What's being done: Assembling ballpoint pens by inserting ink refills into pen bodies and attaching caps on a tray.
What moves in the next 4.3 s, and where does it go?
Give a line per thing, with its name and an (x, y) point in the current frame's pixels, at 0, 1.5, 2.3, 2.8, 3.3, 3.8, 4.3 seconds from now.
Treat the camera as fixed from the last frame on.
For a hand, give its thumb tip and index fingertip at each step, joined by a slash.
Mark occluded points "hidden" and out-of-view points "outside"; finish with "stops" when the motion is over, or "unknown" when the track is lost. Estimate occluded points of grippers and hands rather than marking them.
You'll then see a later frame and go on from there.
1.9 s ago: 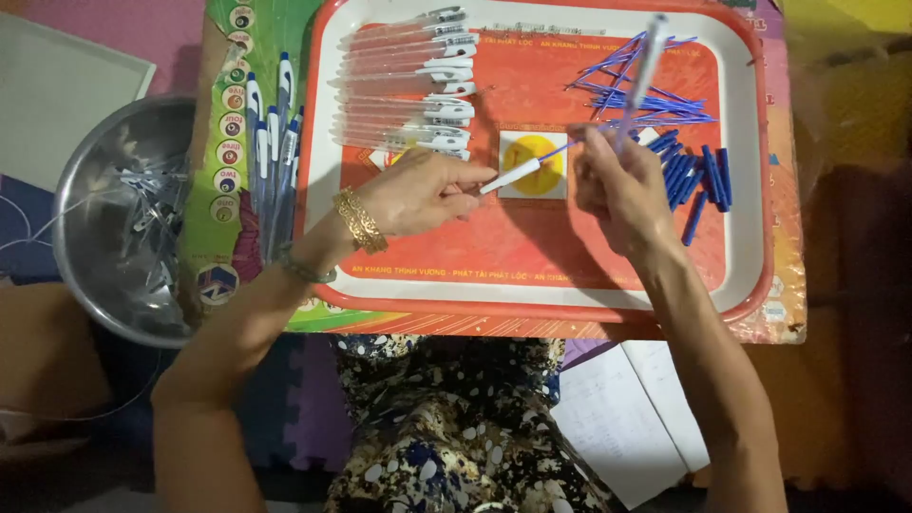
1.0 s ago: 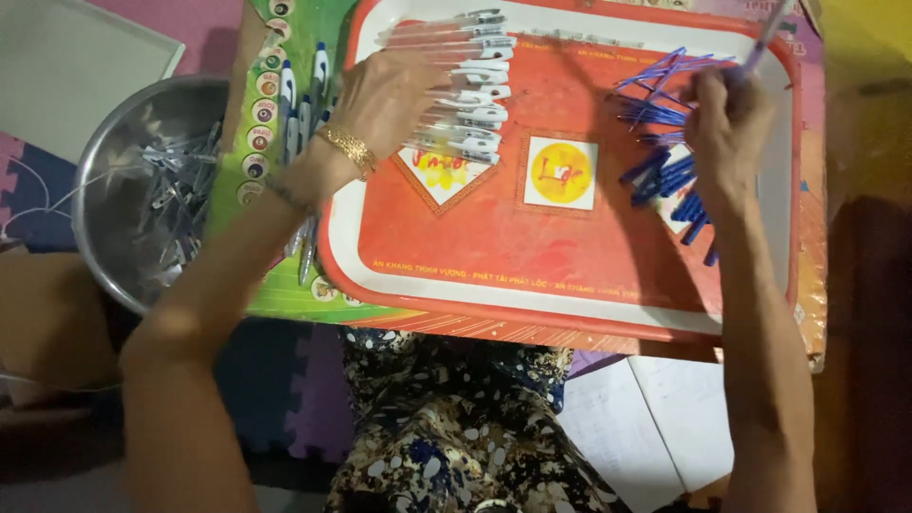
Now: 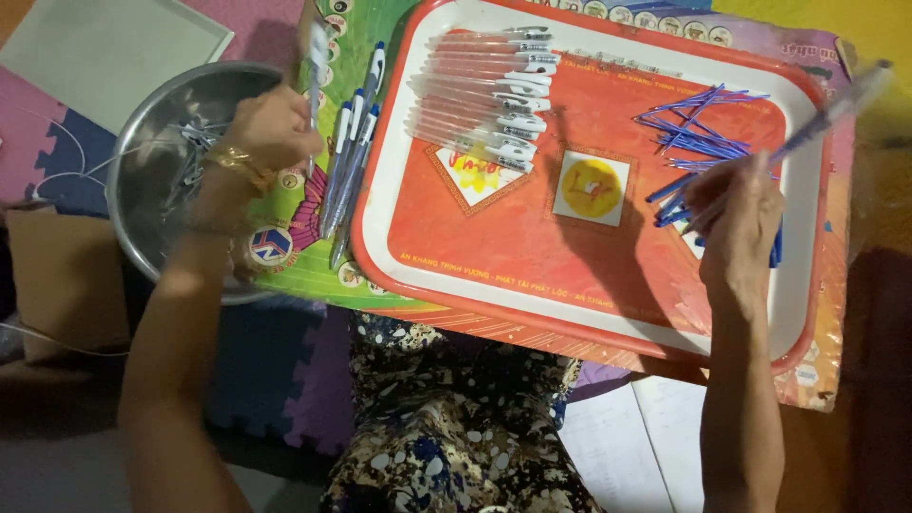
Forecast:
blue and white ballpoint pen: (798, 140) (594, 286) (822, 174) (781, 121) (648, 133) (749, 88) (862, 117)
clear pen with white clip: (315, 93) (544, 193) (519, 210) (526, 137) (493, 96) hidden hidden
blue ink refill: hidden hidden (607, 184) (648, 142) (641, 137) (633, 131) hidden
left hand: (307, 141)/(301, 123) (547, 214)/(557, 174) (507, 221)/(534, 201) (533, 128)/(554, 130) (520, 88)/(518, 90) (576, 153)/(589, 135) (441, 64)/(445, 42)
right hand: (764, 159)/(697, 194) (567, 212)/(555, 195) (769, 199)/(748, 208) (733, 128)/(721, 135) (656, 133)/(655, 118) (682, 118)/(666, 116) (813, 152)/(818, 133)

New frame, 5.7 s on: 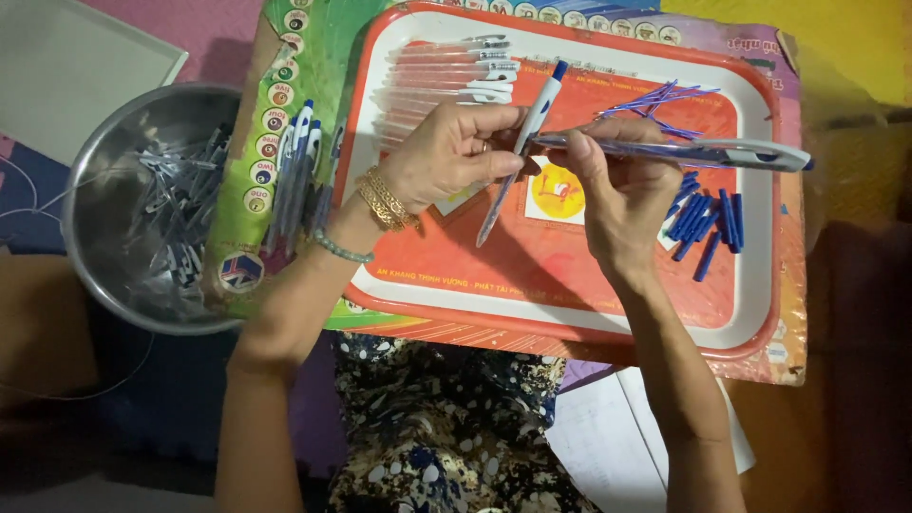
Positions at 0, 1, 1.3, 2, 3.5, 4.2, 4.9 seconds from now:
blue and white ballpoint pen: (673, 151) (665, 103) (723, 96) (685, 97) (742, 98) (642, 179) (630, 216)
clear pen with white clip: (519, 154) (527, 201) (523, 232) (499, 213) hidden hidden hidden
clear pen with white clip: hidden hidden hidden hidden (271, 186) (443, 180) (499, 202)
blue ink refill: hidden hidden (601, 170) (587, 155) hidden hidden hidden
left hand: (524, 165)/(540, 123) (533, 204)/(556, 166) (528, 244)/(574, 171) (513, 220)/(555, 159) (271, 158)/(262, 155) (457, 187)/(462, 150) (507, 214)/(515, 170)
right hand: (579, 140)/(588, 134) (593, 139)/(575, 136) (682, 103)/(670, 139) (636, 122)/(629, 143) (711, 117)/(723, 88) (540, 182)/(552, 176) (526, 194)/(544, 188)

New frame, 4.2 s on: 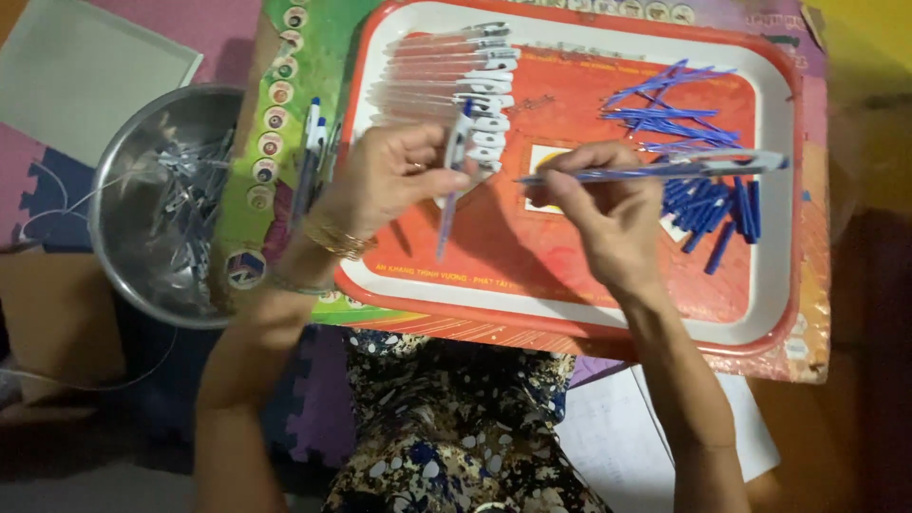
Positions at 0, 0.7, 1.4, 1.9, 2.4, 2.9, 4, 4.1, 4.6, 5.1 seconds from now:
blue and white ballpoint pen: (658, 171) (646, 210) (535, 279) (659, 142) (744, 151) (749, 86) (758, 73) (744, 79) (761, 84) (655, 172)
clear pen with white clip: (453, 174) (511, 196) (514, 190) (525, 205) (493, 184) (485, 94) hidden hidden hidden hidden
clear pen with white clip: hidden (305, 159) (305, 159) (305, 159) (305, 159) (305, 159) (305, 159) (305, 159) (305, 159) (442, 156)
blue ink refill: hidden hidden hidden hidden (588, 159) (650, 104) (657, 113) hidden hidden hidden
left hand: (467, 182)/(473, 144) (519, 209)/(528, 164) (521, 194)/(538, 157) (538, 213)/(564, 186) (508, 187)/(524, 171) (516, 85)/(501, 99) (547, 124)/(540, 113) (470, 88)/(480, 61) (300, 164)/(300, 146) (455, 179)/(456, 123)
right hand: (552, 176)/(565, 170) (537, 187)/(556, 181) (524, 202)/(517, 201) (590, 168)/(585, 177) (723, 172)/(737, 170) (705, 95)/(694, 96) (709, 103)/(693, 114) (708, 122)/(708, 143) (718, 110)/(680, 139) (546, 178)/(561, 167)

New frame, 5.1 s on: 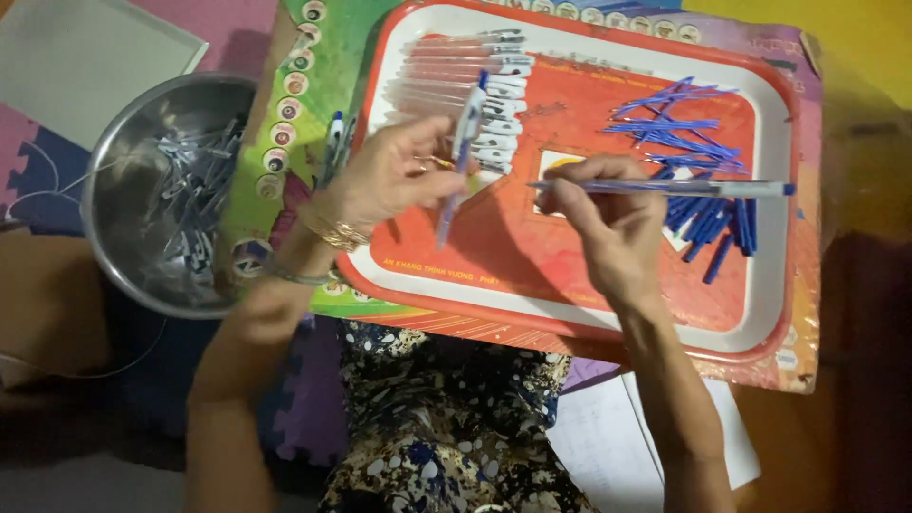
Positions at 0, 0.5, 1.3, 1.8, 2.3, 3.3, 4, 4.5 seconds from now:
blue and white ballpoint pen: (664, 187) (660, 206) (715, 156) (826, 133) (708, 117) (764, 102) (836, 132) (777, 128)
clear pen with white clip: (459, 160) (523, 190) (526, 215) (514, 243) (523, 213) (445, 174) (457, 181) (457, 181)
blue ink refill: hidden hidden hidden (600, 185) (614, 180) (614, 152) hidden hidden
left hand: (467, 183)/(470, 129) (528, 206)/(538, 171) (533, 222)/(550, 200) (519, 250)/(565, 197) (532, 224)/(581, 179) (481, 184)/(495, 140) (327, 152)/(319, 122) (339, 187)/(332, 156)
right hand: (558, 187)/(572, 177) (554, 185)/(572, 184) (640, 162)/(614, 149) (769, 143)/(741, 168) (645, 161)/(632, 167) (704, 118)/(690, 122) (790, 142)/(788, 129) (733, 144)/(684, 180)

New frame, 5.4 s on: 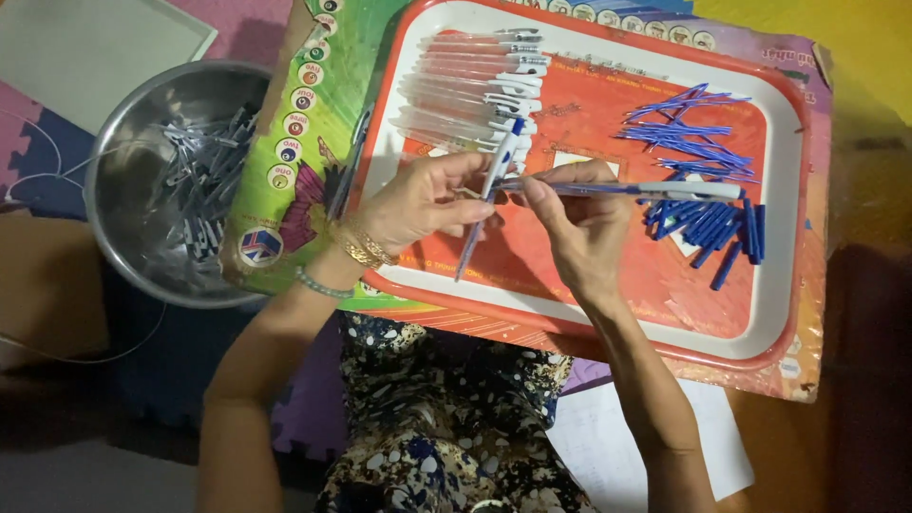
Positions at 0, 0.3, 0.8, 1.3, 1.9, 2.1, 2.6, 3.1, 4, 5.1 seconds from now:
blue and white ballpoint pen: (624, 188) (632, 198) (532, 283) (635, 156) (730, 173) (680, 115) (706, 103) (667, 140) (829, 128) (727, 203)
clear pen with white clip: (487, 200) (502, 201) (503, 201) (520, 230) (517, 218) (553, 167) (501, 74) (459, 173) (459, 189) (459, 189)
blue ink refill: hidden hidden hidden hidden hidden hidden (611, 132) (644, 146) hidden hidden
left hand: (487, 212)/(503, 173) (503, 214)/(514, 175) (512, 210)/(519, 179) (517, 239)/(538, 205) (519, 223)/(557, 175) (562, 178)/(559, 182) (527, 73)/(519, 83) (445, 165)/(460, 165) (328, 126)/(324, 100) (374, 171)/(374, 166)
right hand: (529, 184)/(544, 183) (528, 183)/(545, 184) (513, 212)/(512, 209) (578, 177)/(569, 181) (717, 192)/(720, 181) (637, 162)/(602, 156) (649, 152)/(648, 153) (673, 150)/(677, 138) (778, 156)/(771, 144) (637, 197)/(638, 196)

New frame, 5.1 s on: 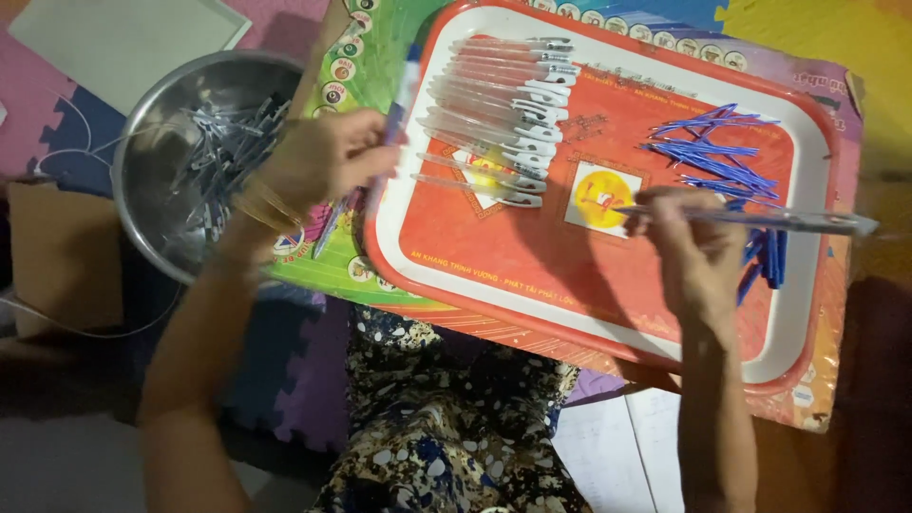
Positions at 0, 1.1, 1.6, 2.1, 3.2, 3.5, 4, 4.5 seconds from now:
blue and white ballpoint pen: (748, 218) (676, 216) (740, 175) (867, 143) (696, 143) (781, 122) (849, 132) (771, 127)
clear pen with white clip: (390, 140) (546, 201) (549, 225) (530, 260) (526, 107) (481, 121) hidden hidden
blue ink refill: hidden hidden hidden (605, 198) (658, 131) (663, 143) (701, 147) hidden
left hand: (395, 162)/(395, 157) (546, 218)/(563, 178) (551, 230)/(576, 200) (535, 264)/(581, 203) (567, 109)/(562, 117) (500, 145)/(514, 122) (564, 142)/(558, 135) (319, 184)/(301, 155)
right hand: (657, 206)/(658, 205) (576, 191)/(581, 190) (651, 171)/(618, 170) (797, 152)/(773, 174) (696, 137)/(694, 111) (728, 122)/(707, 126) (781, 133)/(769, 129) (739, 141)/(730, 138)

